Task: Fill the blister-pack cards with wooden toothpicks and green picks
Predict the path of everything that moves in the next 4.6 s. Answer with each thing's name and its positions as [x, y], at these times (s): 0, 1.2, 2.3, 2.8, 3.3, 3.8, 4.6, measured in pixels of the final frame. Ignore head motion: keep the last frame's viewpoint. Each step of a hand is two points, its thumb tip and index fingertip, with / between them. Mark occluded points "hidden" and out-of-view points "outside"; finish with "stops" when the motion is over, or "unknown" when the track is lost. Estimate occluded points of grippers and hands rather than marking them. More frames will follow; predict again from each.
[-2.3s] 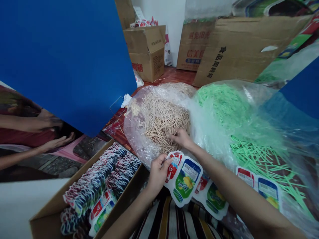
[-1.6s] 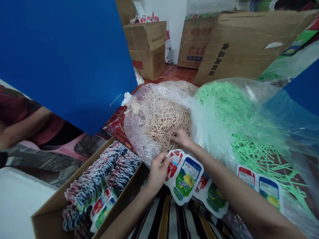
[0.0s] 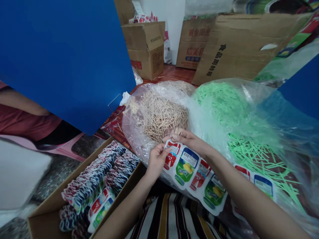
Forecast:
red and green soda-print pouch: [180, 164] [198, 168] [213, 174] [213, 168] [227, 183] [230, 190] [218, 177]
left hand: [171, 148]/[170, 150] [187, 152]/[183, 154] [210, 174]/[203, 169] [216, 166]/[209, 162] [232, 181]/[223, 173] [233, 185]/[223, 174] [228, 176]/[214, 170]
right hand: [174, 137]/[170, 138] [196, 162]/[189, 150] [216, 166]/[215, 166] [225, 162]/[223, 166] [239, 172]/[238, 178] [243, 178]/[241, 185] [254, 158]/[249, 154]

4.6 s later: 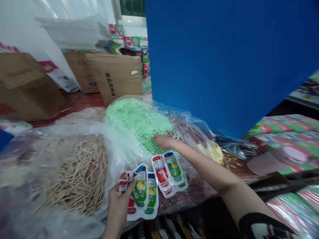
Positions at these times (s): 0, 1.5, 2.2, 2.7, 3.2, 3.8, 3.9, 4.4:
red and green soda-print pouch: [135, 185] [138, 187] [139, 188] [138, 185] [142, 178] [143, 178] [142, 177] [140, 177]
bunch of green picks: hidden hidden hidden [165, 138] [164, 135] [144, 153] [144, 152] hidden
left hand: [137, 179]/[134, 179] [137, 181]/[136, 180] [138, 182]/[136, 181] [138, 179]/[137, 179] [141, 172]/[141, 172] [141, 172]/[141, 171] [140, 171]/[141, 170] [138, 173]/[139, 171]
right hand: [159, 143]/[156, 143] [163, 147]/[159, 143] [164, 145]/[165, 145] [160, 142]/[165, 144] [162, 131]/[160, 136] [141, 157]/[137, 158] [141, 157]/[137, 152] [143, 170]/[140, 163]

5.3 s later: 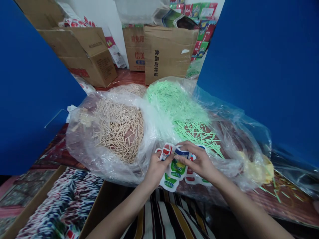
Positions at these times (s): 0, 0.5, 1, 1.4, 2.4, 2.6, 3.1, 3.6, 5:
red and green soda-print pouch: [175, 158] [190, 154] [197, 155] [195, 152] stops
red and green soda-print pouch: [168, 178] [168, 178] [167, 175] [162, 168] [131, 159] [86, 152] [89, 153] [124, 160] [132, 158]
left hand: [175, 154]/[173, 155] [170, 154]/[169, 155] [159, 159]/[157, 157] [158, 152]/[158, 151] [122, 151]/[123, 153] [74, 152]/[79, 151] [79, 153]/[82, 154] [111, 153]/[114, 155] [124, 148]/[125, 150]
right hand: [179, 158]/[179, 153] [197, 153]/[202, 140] [199, 150]/[200, 142] [167, 152]/[164, 152] [130, 141]/[134, 145] [121, 140]/[126, 139] unknown

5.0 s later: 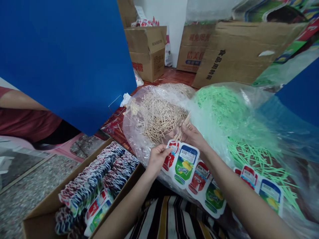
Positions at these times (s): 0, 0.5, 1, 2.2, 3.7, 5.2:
red and green soda-print pouch: [180, 161] [179, 160] [178, 156] [171, 160] [168, 162] [172, 163]
bunch of wooden toothpicks: [182, 127] [180, 129] [173, 131] hidden hidden hidden
small bunch of wooden toothpicks: hidden hidden hidden hidden [168, 127] [175, 136]
left hand: [173, 148]/[172, 150] [173, 146]/[171, 148] [171, 144]/[170, 144] [166, 148]/[165, 148] [160, 151]/[159, 152] [168, 151]/[166, 151]
right hand: [181, 126]/[181, 126] [179, 130]/[178, 131] [175, 130]/[173, 127] [172, 144]/[165, 137] [165, 122]/[166, 125] [172, 141]/[172, 141]

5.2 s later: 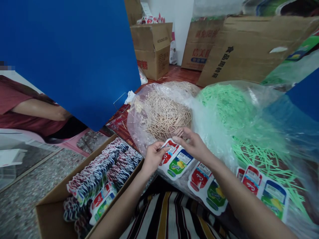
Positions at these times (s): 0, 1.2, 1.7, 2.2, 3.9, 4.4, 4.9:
red and green soda-print pouch: [175, 159] [182, 154] [183, 154] [181, 156] [226, 178] [240, 181] [249, 179]
bunch of green picks: hidden hidden hidden hidden hidden [274, 158] outside
left hand: [171, 147]/[169, 148] [183, 158]/[179, 154] [182, 157]/[178, 151] [184, 155]/[181, 152] [236, 174]/[227, 171] [253, 179]/[241, 172] [258, 178]/[248, 173]
right hand: [175, 138]/[175, 138] [181, 150]/[179, 140] [186, 149]/[187, 150] unknown

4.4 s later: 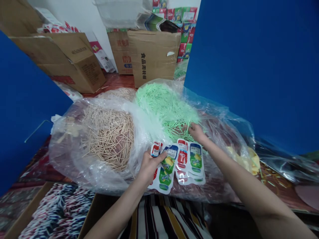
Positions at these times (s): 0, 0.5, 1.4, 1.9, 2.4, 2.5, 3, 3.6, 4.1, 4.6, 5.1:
red and green soda-print pouch: [164, 159] [170, 153] [169, 154] [169, 153] [170, 154] [169, 154] [164, 155] [166, 152] [165, 153] [173, 160] [168, 160]
bunch of green picks: [188, 127] [193, 120] [190, 126] [183, 131] [177, 139] hidden hidden hidden hidden [180, 163] hidden
left hand: [168, 153]/[165, 151] [172, 150]/[170, 148] [172, 150]/[170, 148] [173, 149]/[170, 146] [171, 148]/[169, 147] [170, 148]/[168, 147] [166, 148]/[164, 148] [166, 151]/[164, 147] [164, 155]/[162, 151] [165, 165]/[161, 158] [163, 162]/[162, 163]
right hand: [184, 126]/[186, 130] [190, 119]/[188, 120] [187, 127]/[186, 127] [177, 136]/[173, 136] [179, 134]/[172, 135] [177, 138]/[170, 137] [171, 153]/[168, 146] [170, 152]/[172, 142] [176, 155]/[176, 153] [185, 169]/[179, 163] [177, 160]/[167, 159]

